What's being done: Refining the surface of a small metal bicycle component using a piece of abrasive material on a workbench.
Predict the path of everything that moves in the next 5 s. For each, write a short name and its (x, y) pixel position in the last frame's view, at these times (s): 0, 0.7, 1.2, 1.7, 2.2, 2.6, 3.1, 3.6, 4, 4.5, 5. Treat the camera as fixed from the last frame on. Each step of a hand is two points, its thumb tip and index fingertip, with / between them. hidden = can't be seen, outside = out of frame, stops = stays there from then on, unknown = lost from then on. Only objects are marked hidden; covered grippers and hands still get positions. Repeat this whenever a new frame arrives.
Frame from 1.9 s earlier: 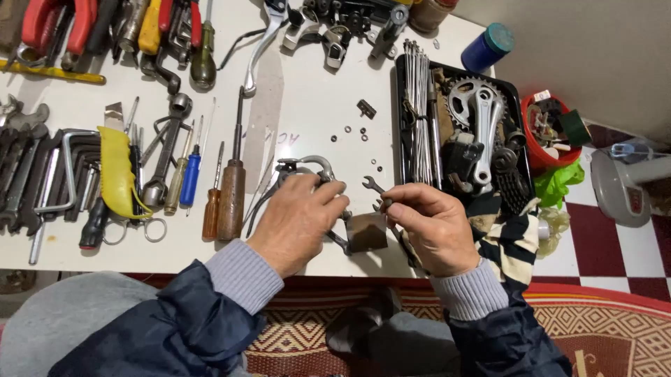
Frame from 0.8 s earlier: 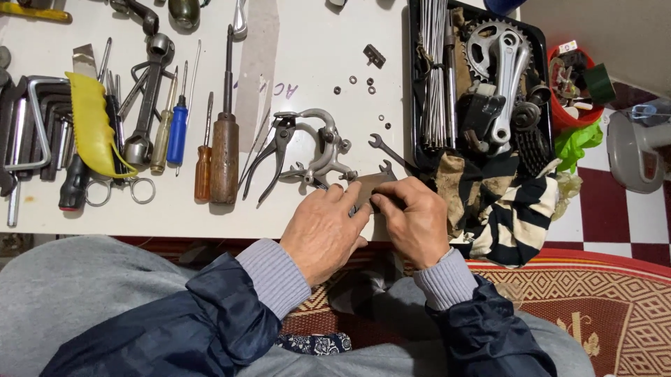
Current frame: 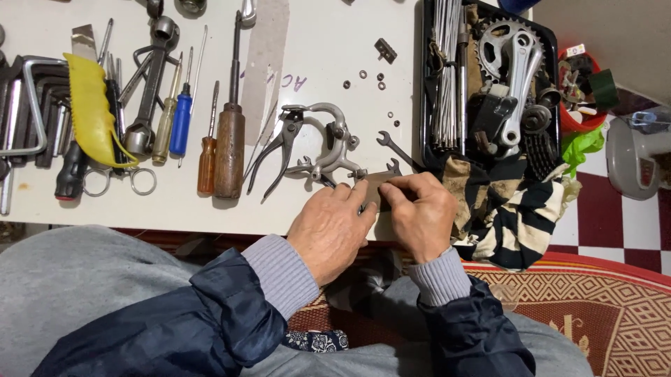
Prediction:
small dark metal bicycle part: (382, 183) (392, 182) (380, 190) (377, 191) (393, 186) (408, 195) (393, 189) (385, 189) (377, 194) (382, 190) (388, 189)
right hand: (383, 188)/(389, 182) (393, 186)/(392, 184) (390, 191)/(386, 187) (385, 189)/(378, 190) (394, 193)/(393, 186) (415, 193)/(409, 193) (396, 193)/(398, 185) (391, 191)/(387, 188) (388, 192)/(385, 190) (389, 191)/(382, 190) (392, 192)/(388, 189)

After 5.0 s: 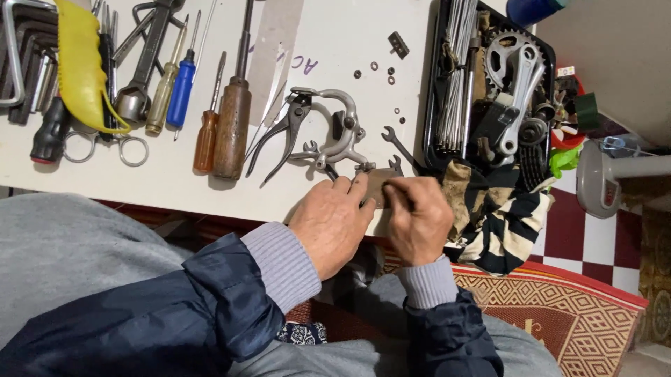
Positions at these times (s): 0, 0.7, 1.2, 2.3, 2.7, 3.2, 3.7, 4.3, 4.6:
small dark metal bicycle part: (386, 184) (388, 183) (389, 182) (407, 190) (405, 188) (378, 189) (385, 186) (377, 187) (379, 186)
right hand: (388, 188)/(386, 185) (394, 182)/(392, 179) (395, 185)/(391, 181) (411, 189)/(409, 180) (408, 188)/(401, 184) (387, 188)/(385, 186) (386, 184)/(386, 185) (388, 186)/(385, 184) (381, 188)/(375, 188)

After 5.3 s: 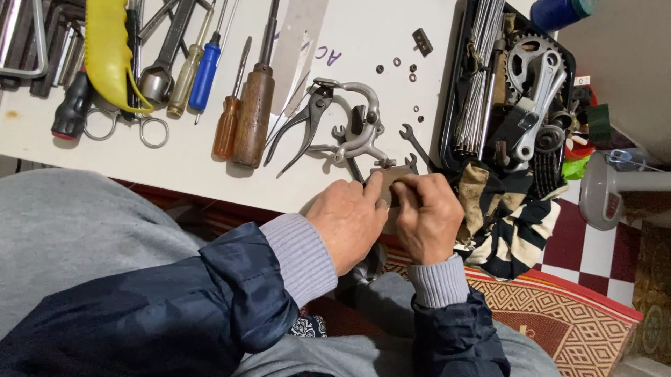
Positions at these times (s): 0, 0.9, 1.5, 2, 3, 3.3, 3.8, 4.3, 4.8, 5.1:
small dark metal bicycle part: (394, 184) (398, 184) (392, 181) (397, 180) (396, 181) (392, 183) (393, 188) (399, 182) (422, 189) (427, 192)
right hand: (395, 186)/(396, 186) (403, 188)/(405, 179) (402, 181)/(395, 185) (401, 181)/(399, 180) (398, 184)/(398, 186) (398, 186)/(397, 185) (401, 188)/(397, 184) (404, 183)/(400, 181) (427, 188)/(419, 186) (432, 192)/(425, 189)

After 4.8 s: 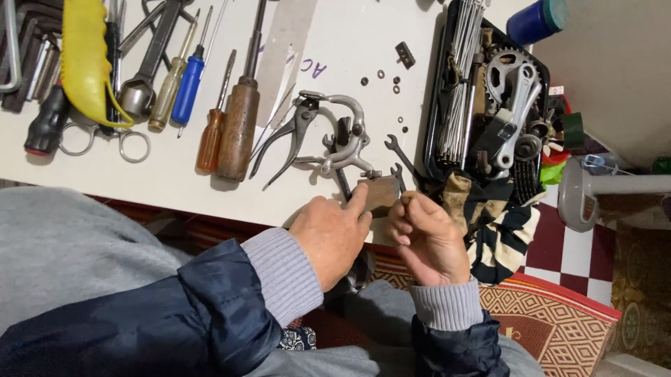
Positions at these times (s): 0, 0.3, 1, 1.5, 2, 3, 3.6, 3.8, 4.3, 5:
small dark metal bicycle part: (406, 198) (410, 200) (384, 192) (377, 194) (372, 199) (372, 194) (376, 195) (377, 194) (380, 187) (383, 185)
right hand: (410, 197)/(402, 195) (415, 200)/(409, 197) (385, 193)/(384, 192) (379, 195)/(382, 198) (378, 193)/(377, 200) (382, 190)/(381, 195) (381, 194)/(382, 196) (386, 188)/(383, 193) stops

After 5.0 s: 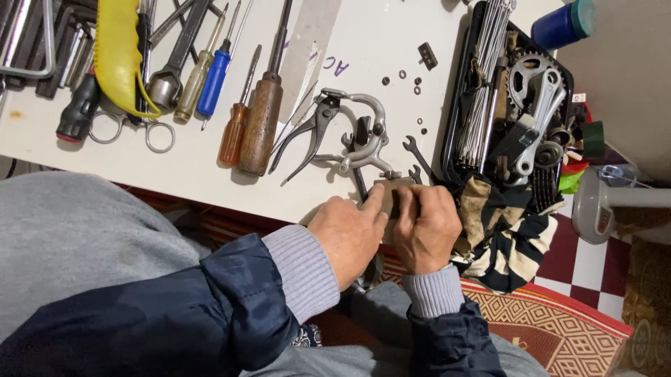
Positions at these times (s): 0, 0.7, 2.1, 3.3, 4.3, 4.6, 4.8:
small dark metal bicycle part: (401, 188) (395, 194) (395, 195) (386, 206) stops
right hand: (402, 188)/(402, 195) (401, 195)/(403, 199) (401, 199)/(399, 200) (392, 205)/(390, 203) (397, 204)/(396, 204) (396, 204)/(397, 205) (394, 207)/(391, 208)

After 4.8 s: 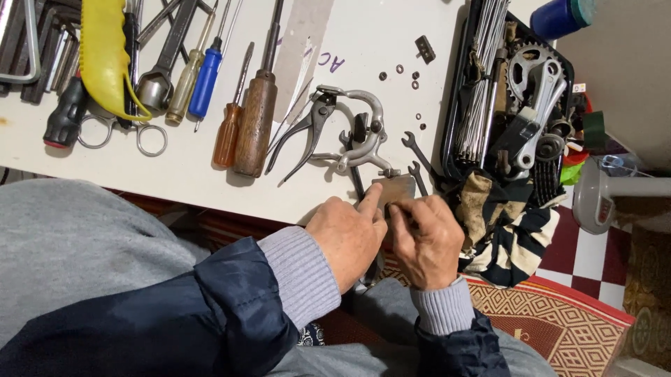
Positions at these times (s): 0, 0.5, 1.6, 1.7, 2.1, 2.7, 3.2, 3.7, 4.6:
small dark metal bicycle part: (391, 205) (391, 206) (395, 206) (401, 196) (395, 207) (387, 214) (399, 204) (411, 209) (399, 203)
left hand: (345, 239)/(376, 213) (347, 240)/(376, 212) (348, 236)/(374, 214) (347, 237)/(375, 212) (380, 209)/(376, 212) (374, 218)/(372, 205) (375, 213)/(371, 203) (376, 216)/(371, 206) (369, 212)/(369, 206)
right hand: (393, 206)/(391, 207) (400, 203)/(397, 205) (396, 204)/(396, 204) (404, 197)/(405, 199) (401, 204)/(399, 207) (394, 211)/(394, 213) (403, 203)/(402, 207) (415, 211)/(410, 209) (398, 204)/(399, 209)

